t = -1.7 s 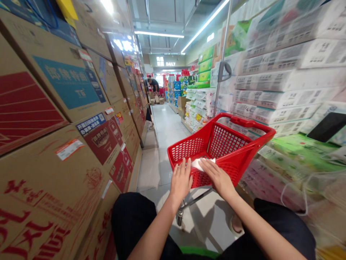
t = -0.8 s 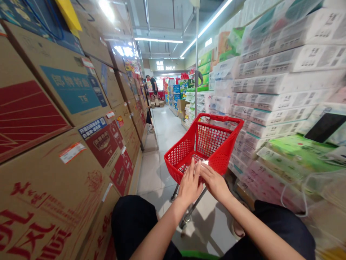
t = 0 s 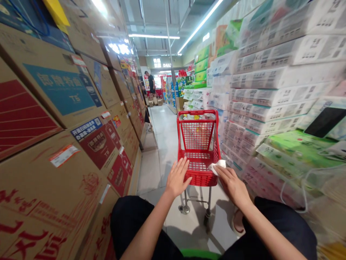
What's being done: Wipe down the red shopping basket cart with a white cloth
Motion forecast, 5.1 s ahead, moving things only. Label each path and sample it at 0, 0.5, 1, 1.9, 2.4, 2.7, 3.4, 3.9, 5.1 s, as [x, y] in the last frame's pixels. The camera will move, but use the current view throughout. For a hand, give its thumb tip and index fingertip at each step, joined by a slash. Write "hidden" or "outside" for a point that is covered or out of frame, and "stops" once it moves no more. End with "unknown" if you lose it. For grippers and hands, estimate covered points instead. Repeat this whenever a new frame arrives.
red shopping cart: [198, 150] [199, 149] [202, 149] [202, 149] [203, 151] [204, 151] [206, 149] [205, 149] [209, 149]
white cloth: [217, 167] [217, 170] [218, 173] [237, 169] [231, 167] [220, 161] [199, 151] [202, 154] [204, 151]
left hand: [192, 177]/[192, 161] [201, 183]/[206, 165] [207, 180]/[210, 161] [204, 170]/[210, 154] [215, 177]/[218, 158] [226, 177]/[229, 162] [197, 157]/[201, 148] [199, 161]/[205, 150] [196, 146]/[199, 139]
right hand: [223, 178]/[214, 165] [222, 181]/[212, 168] [220, 186]/[211, 171] [242, 180]/[237, 167] [221, 173]/[219, 159] [231, 164]/[236, 151] [230, 172]/[229, 165] [230, 173]/[232, 158] [217, 171]/[224, 155]

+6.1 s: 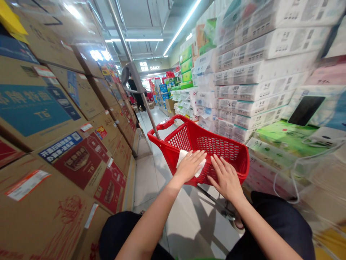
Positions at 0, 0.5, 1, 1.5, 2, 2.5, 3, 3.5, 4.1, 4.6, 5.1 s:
white cloth: [191, 162] [186, 161] [185, 143] [193, 160] [168, 147] [169, 147] [185, 159] [164, 147] [178, 153] [178, 154] [184, 155]
left hand: [201, 165]/[206, 154] [197, 164]/[200, 153] [181, 134]/[181, 131] [201, 166]/[210, 158] [173, 156]/[183, 147] [172, 156]/[180, 145] [195, 168]/[199, 157] [170, 156]/[175, 147] [183, 163]/[187, 152] [180, 164]/[184, 150] [189, 166]/[193, 153]

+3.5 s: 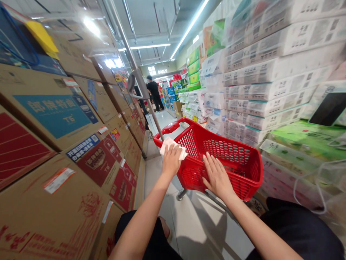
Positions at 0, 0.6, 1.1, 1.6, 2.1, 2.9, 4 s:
red shopping cart: [209, 158] [209, 158] [209, 157] [205, 153] [204, 153] [197, 155] [189, 155]
white cloth: [173, 149] [188, 155] [188, 156] [193, 157] [193, 157] [196, 165] [203, 175]
left hand: [180, 158]/[184, 150] [192, 165]/[196, 154] [189, 166]/[194, 153] [199, 168]/[203, 156] [198, 168]/[202, 155] [195, 177]/[204, 163] [210, 187]/[213, 170]
right hand: [204, 177]/[205, 157] [204, 178]/[206, 157] [204, 178]/[204, 157] [217, 185]/[220, 163] [223, 184]/[225, 163] [212, 190]/[214, 168] [217, 186]/[220, 163]

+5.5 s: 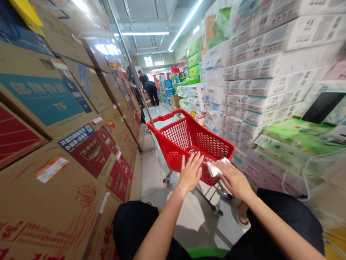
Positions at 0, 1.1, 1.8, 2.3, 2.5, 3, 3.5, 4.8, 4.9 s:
white cloth: [217, 167] [217, 166] [221, 163] [194, 176] [196, 161] [195, 173] [199, 160] [174, 168] [173, 168]
left hand: [200, 169]/[205, 157] [187, 164]/[186, 153] [189, 168]/[187, 155] [185, 167]/[184, 155] [182, 169]/[181, 156] [188, 170]/[185, 155] [188, 172]/[184, 157] [172, 176]/[163, 157] [171, 176]/[162, 157]
right hand: [219, 175]/[212, 164] [223, 177]/[212, 165] [220, 172]/[212, 162] [201, 188]/[188, 182] [204, 167]/[193, 159] [197, 185]/[185, 177] [199, 168]/[192, 164] [172, 178]/[164, 169] [174, 176]/[163, 169]

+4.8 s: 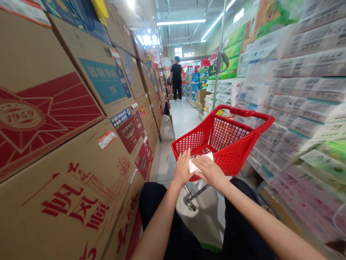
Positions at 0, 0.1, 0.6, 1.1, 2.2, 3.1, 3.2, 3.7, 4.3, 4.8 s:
white cloth: [200, 162] [199, 162] [218, 151] [204, 158] [215, 153] [225, 150] [222, 151] [228, 148] [260, 138] [252, 139]
left hand: [196, 169]/[190, 150] [194, 169]/[189, 149] [196, 166]/[190, 147] [193, 166]/[187, 147] [197, 166]/[197, 148] [202, 165]/[202, 148] [201, 165]/[201, 148] [215, 163]/[212, 146] [215, 165]/[214, 148] [215, 165]/[215, 149]
right hand: [197, 172]/[191, 161] [199, 170]/[190, 161] [217, 156]/[211, 150] [208, 166]/[198, 157] [218, 159]/[209, 151] [226, 157]/[218, 148] [225, 158]/[216, 149] [230, 156]/[222, 147] [259, 145]/[252, 135] [254, 147]/[247, 136]

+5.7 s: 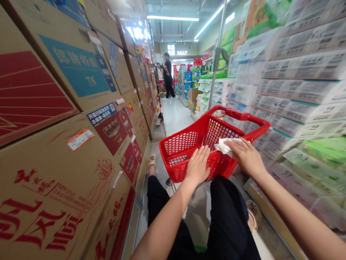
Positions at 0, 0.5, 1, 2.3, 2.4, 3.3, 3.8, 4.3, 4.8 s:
red shopping cart: [211, 145] [212, 145] [211, 146] [214, 143] [214, 143] [218, 144] stops
white cloth: [227, 146] [229, 147] [229, 146] [211, 156] [220, 151] [205, 164] [204, 166] [204, 168] [200, 171]
left hand: [210, 168]/[210, 150] [202, 171]/[204, 152] [203, 174]/[205, 156] [195, 177]/[197, 157] [196, 177]/[197, 157] [194, 178]/[192, 156] [195, 178]/[193, 156] [195, 179]/[193, 156] [192, 175]/[192, 156]
right hand: [231, 152]/[224, 143] [231, 153]/[224, 144] [230, 152]/[225, 143] [217, 161]/[209, 153] [223, 157]/[216, 149] [213, 170]/[202, 160] [210, 175]/[198, 163] [210, 176]/[197, 165] [206, 179]/[194, 169]

